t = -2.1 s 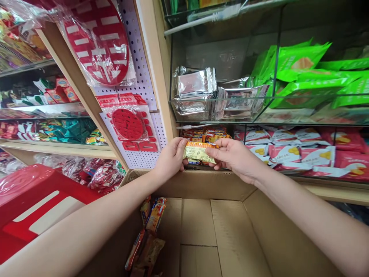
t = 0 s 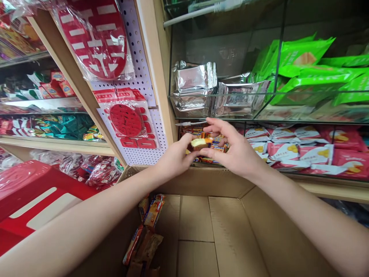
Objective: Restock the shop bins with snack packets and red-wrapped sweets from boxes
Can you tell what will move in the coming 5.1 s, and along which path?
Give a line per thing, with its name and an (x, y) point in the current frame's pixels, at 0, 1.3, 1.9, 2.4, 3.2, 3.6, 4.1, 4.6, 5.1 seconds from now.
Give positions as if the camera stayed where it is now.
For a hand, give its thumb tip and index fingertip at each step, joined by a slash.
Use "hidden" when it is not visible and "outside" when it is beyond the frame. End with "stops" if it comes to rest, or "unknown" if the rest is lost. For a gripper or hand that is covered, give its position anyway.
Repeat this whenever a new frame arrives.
orange and yellow biscuit packet: (201, 142) (192, 149) hidden hidden hidden hidden hidden hidden hidden
orange and yellow biscuit packet: hidden hidden hidden hidden hidden (183, 205) (213, 152) (207, 155) (207, 176)
left hand: (201, 152)/(200, 145) (194, 156)/(199, 156) (206, 150)/(212, 137) (218, 147)/(210, 133) (193, 171)/(201, 167) (191, 147)/(198, 147) (207, 147)/(203, 141) (205, 149)/(201, 140) (218, 177)/(208, 147)
right hand: (203, 151)/(204, 129) (173, 244)/(172, 229) outside outside/(161, 271) unknown

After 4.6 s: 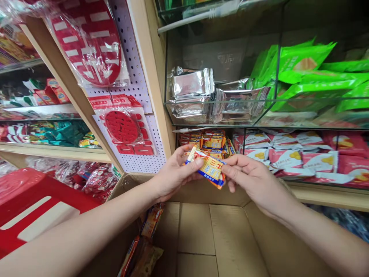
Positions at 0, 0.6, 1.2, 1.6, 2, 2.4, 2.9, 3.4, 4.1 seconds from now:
orange and yellow biscuit packet: (206, 166) (206, 190) (213, 176) (214, 143) (212, 142) (212, 141) (210, 141) (220, 141) (214, 142)
left hand: (203, 160)/(199, 149) (218, 191)/(207, 157) (205, 179)/(200, 151) (200, 159)/(202, 142) (203, 159)/(204, 141) (202, 161)/(204, 144) (207, 151)/(202, 133) (205, 150)/(209, 141) (206, 164)/(206, 144)
right hand: (221, 167)/(222, 172) (213, 180)/(211, 170) (226, 170)/(227, 163) (224, 144)/(224, 136) (221, 146)/(220, 138) (222, 147)/(218, 143) (220, 148)/(224, 148) (227, 141)/(228, 135) (223, 147)/(221, 137)

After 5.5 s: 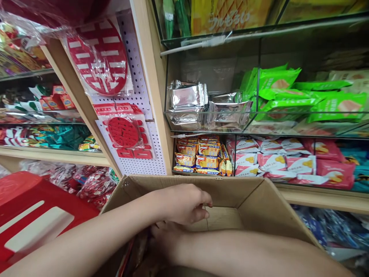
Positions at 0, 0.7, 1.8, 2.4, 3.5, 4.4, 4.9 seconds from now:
orange and yellow biscuit packet: hidden (209, 181) (205, 173) (231, 148) (220, 147) (226, 147) (226, 147)
orange and yellow biscuit packet: (145, 260) (145, 260) (145, 260) (145, 260) (145, 260) (172, 261) (185, 261)
left hand: (208, 217)/(213, 210) (205, 176)/(207, 166) (206, 187)/(205, 151) (200, 181)/(205, 170) (203, 200)/(207, 190) outside/(156, 274) (182, 259)/(183, 249)
right hand: (153, 253)/(152, 242) (218, 180)/(212, 167) (219, 179)/(220, 162) (233, 155)/(239, 149) (227, 148)/(226, 153) (192, 219)/(196, 226) (193, 215)/(199, 218)

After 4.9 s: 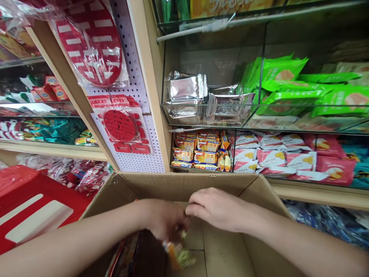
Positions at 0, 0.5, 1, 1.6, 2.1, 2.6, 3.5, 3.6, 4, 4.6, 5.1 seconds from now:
orange and yellow biscuit packet: (179, 254) (194, 181) (194, 175) (193, 174) (192, 171) (193, 170) (192, 175) (192, 175) (192, 175) (196, 168) (197, 171)
left hand: (177, 252)/(178, 242) (192, 168)/(187, 170) (185, 154)/(197, 165) (198, 186)/(197, 156) (194, 176)/(191, 163) (194, 166)/(189, 164) (194, 167)/(187, 168) (194, 167)/(187, 168) (193, 167)/(190, 168) (192, 166)/(192, 157) (195, 171)/(193, 161)
right hand: (188, 210)/(195, 212) (197, 185)/(194, 174) (203, 180)/(197, 173) (206, 167)/(204, 155) (206, 168)/(210, 157) (203, 175)/(199, 158) (202, 180)/(197, 162) (202, 180)/(197, 162) (202, 180)/(198, 161) (205, 175)/(202, 152) (203, 174)/(204, 151)

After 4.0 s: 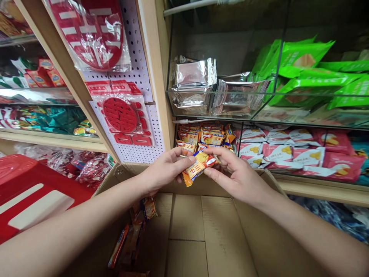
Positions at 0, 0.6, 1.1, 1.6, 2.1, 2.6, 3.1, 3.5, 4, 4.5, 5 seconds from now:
orange and yellow biscuit packet: (229, 135) (229, 135) (229, 135) (229, 135) (229, 135) (227, 132) (227, 133) (241, 137) (230, 150) (241, 140) (229, 135)
orange and yellow biscuit packet: (198, 167) (202, 160) (203, 163) (200, 157) (199, 159) (197, 153) stops
left hand: (198, 159)/(195, 160) (198, 158)/(197, 149) (201, 163)/(198, 153) (201, 163)/(192, 154) (199, 162)/(191, 155) (195, 158)/(188, 152) (192, 159)/(186, 153) (194, 159)/(190, 153) stops
right hand: (208, 172)/(203, 153) (210, 167)/(208, 144) (209, 166)/(210, 143) (204, 175)/(202, 158) (210, 166)/(206, 152) (233, 138)/(229, 138) (236, 137)/(233, 137) (259, 142)/(256, 141) (245, 150)/(241, 150) (259, 142)/(255, 143) (237, 137)/(235, 140)

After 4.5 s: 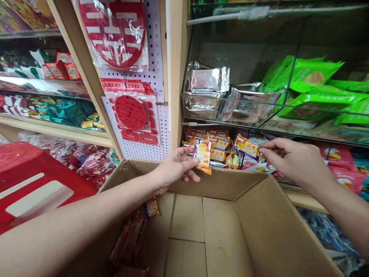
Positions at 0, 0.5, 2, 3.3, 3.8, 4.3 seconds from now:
orange and yellow biscuit packet: (247, 146) (235, 140) (235, 138) hidden hidden hidden
orange and yellow biscuit packet: (203, 155) (203, 155) (214, 157) (223, 140) stops
left hand: (201, 160)/(197, 153) (201, 161)/(198, 155) (206, 157)/(199, 145) (228, 146)/(224, 134) (228, 145)/(220, 136) (226, 144)/(220, 136)
right hand: (265, 149)/(261, 150) (243, 142)/(240, 145) (224, 158)/(233, 151) (231, 136)/(233, 138) (236, 139)/(231, 142) (233, 141)/(230, 143)

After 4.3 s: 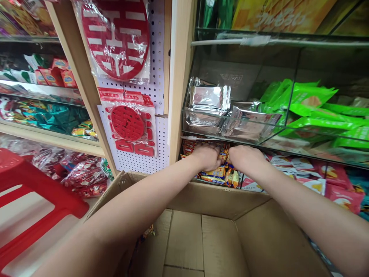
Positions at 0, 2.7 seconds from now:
right hand: (233, 157)/(231, 158) (254, 197)/(248, 189)

